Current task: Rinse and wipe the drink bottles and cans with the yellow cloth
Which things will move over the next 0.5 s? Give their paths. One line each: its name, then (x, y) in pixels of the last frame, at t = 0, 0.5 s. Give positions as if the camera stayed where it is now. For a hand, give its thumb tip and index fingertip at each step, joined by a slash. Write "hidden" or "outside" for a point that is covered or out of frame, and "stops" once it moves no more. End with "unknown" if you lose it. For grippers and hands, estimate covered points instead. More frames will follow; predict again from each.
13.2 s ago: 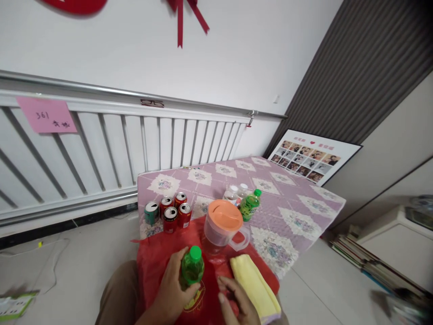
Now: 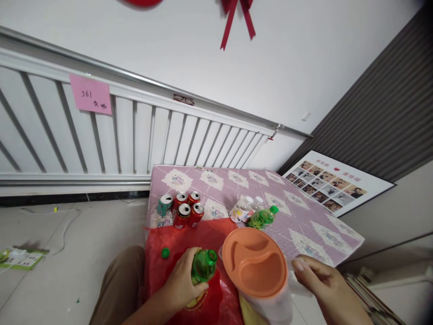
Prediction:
right hand: (291, 258)/(298, 282) (283, 252)/(288, 273)

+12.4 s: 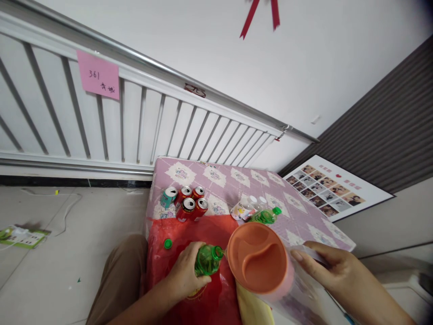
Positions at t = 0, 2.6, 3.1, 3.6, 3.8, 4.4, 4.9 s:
clear pitcher with orange lid: (272, 273) hidden hidden (264, 270) (258, 246) (240, 229) (242, 236)

